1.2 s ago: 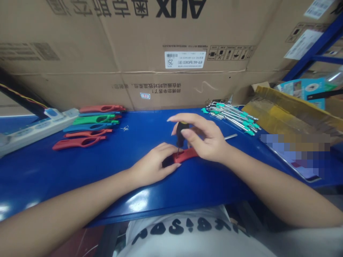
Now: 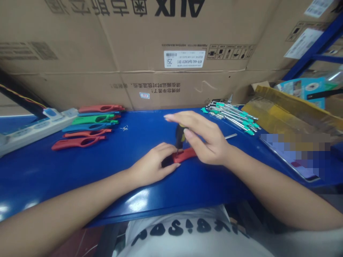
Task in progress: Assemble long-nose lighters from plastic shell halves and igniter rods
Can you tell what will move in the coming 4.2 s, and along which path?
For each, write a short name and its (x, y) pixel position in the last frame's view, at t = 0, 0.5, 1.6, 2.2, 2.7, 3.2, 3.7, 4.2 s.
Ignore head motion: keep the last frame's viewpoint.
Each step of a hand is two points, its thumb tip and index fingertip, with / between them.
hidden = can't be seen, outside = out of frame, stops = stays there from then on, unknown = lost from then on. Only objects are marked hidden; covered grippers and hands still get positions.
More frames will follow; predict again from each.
red long-nose lighter: (188, 153) (188, 154) (186, 155) (180, 141) (173, 124) (171, 112) (173, 109) (174, 107)
black and yellow screwdriver: (180, 136) (181, 135) (182, 135) (213, 101) (217, 116) (216, 122) (215, 121) (213, 123)
left hand: (180, 164)/(183, 155) (180, 164)/(185, 154) (179, 164)/(182, 156) (158, 146)/(163, 141) (156, 128)/(159, 124) (156, 115)/(158, 113) (160, 111)/(162, 110) (161, 113)/(161, 114)
right hand: (184, 135)/(168, 122) (180, 136)/(168, 122) (178, 144)/(170, 127) (204, 108)/(204, 103) (213, 118)/(208, 118) (214, 125)/(208, 122) (212, 124)/(208, 122) (210, 124)/(206, 112)

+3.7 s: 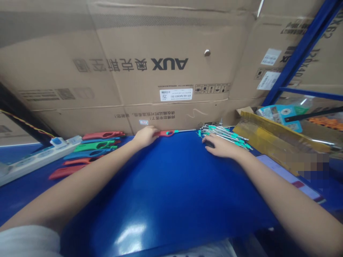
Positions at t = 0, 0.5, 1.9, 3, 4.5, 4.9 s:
blue plastic shell half: (85, 154) (85, 154) hidden (173, 162) stops
blue plastic shell half: (85, 156) (85, 156) hidden (174, 165) (175, 177) (175, 176)
right hand: (207, 147)/(202, 144) (204, 147)/(200, 135) (219, 129)/(216, 128) (189, 171)/(191, 168) (186, 171)/(186, 169) (187, 169)/(185, 168)

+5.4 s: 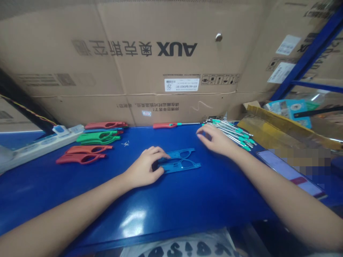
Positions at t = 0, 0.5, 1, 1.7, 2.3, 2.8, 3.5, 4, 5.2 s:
blue plastic shell half: (178, 153) (175, 152) (166, 146) (166, 149) stops
blue plastic shell half: (179, 166) (176, 165) (167, 161) (171, 158) (172, 162) (171, 163) (169, 163) (170, 163) (170, 167)
metal igniter rod with green tip and wires: hidden (224, 127) (206, 129) (189, 150) (189, 154) (189, 156) (190, 161) (190, 162) (189, 164)
left hand: (161, 167)/(171, 160) (158, 164)/(168, 158) (151, 159)/(160, 152) (164, 165)/(166, 154) (165, 168)/(168, 161) (164, 162)/(166, 160) (162, 161)/(166, 158) (163, 162)/(167, 160) (165, 166)/(170, 163)
right hand: (200, 138)/(198, 137) (223, 130)/(224, 130) (203, 132)/(200, 132) (187, 151)/(184, 153) (187, 156)/(184, 157) (187, 159)/(185, 158) (190, 163)/(188, 163) (192, 161)/(186, 163) (181, 173)/(178, 170)

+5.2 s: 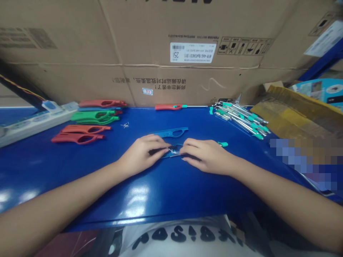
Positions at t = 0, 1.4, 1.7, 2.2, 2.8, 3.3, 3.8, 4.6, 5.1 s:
left hand: (168, 150)/(174, 147) (165, 163)/(174, 152) (167, 161)/(178, 152) (168, 163)/(178, 154) (167, 162)/(180, 152) (167, 162)/(181, 153) (165, 164)/(181, 157) stops
right hand: (185, 159)/(181, 155) (186, 159)/(185, 156) (187, 149)/(188, 150) (187, 149)/(184, 150) (187, 159)/(178, 153) (187, 158)/(184, 157) (192, 153)/(188, 152) (192, 149)/(192, 150) (188, 153)/(186, 155)

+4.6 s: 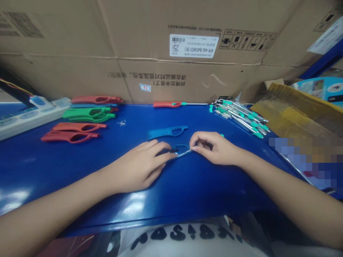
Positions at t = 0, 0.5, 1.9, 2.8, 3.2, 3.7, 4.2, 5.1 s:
left hand: (163, 164)/(179, 157) (163, 166)/(178, 158) (163, 166)/(178, 157) (161, 163)/(181, 157) (161, 163)/(180, 158) (160, 166)/(180, 160) (164, 163)/(180, 159) (174, 157)/(178, 146)
right hand: (192, 148)/(192, 150) (188, 152)/(186, 154) (199, 147)/(198, 149) (200, 149)/(202, 151) (199, 152)/(201, 154) (190, 155)/(192, 153) (189, 153)/(190, 151) (189, 153)/(190, 151)

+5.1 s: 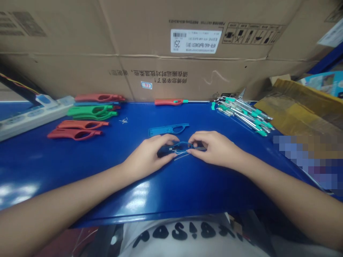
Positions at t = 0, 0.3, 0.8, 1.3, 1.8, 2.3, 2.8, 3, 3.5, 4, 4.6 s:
small green plastic piece: hidden hidden hidden hidden hidden hidden (213, 105) (213, 105) (213, 105) (203, 108) (204, 119)
left hand: (175, 154)/(179, 144) (175, 152)/(180, 144) (173, 152)/(178, 144) (173, 150)/(179, 145) (173, 150)/(178, 144) (172, 151)/(177, 145) (169, 156)/(178, 141) stops
right hand: (190, 150)/(191, 149) (189, 151)/(190, 149) (188, 150)/(188, 147) (188, 150)/(187, 147) (188, 150)/(187, 147) (188, 150)/(186, 146) (198, 134)/(194, 134) (208, 128)/(200, 124) (212, 108)/(212, 103) (206, 109)/(201, 109) (206, 121)/(201, 120)

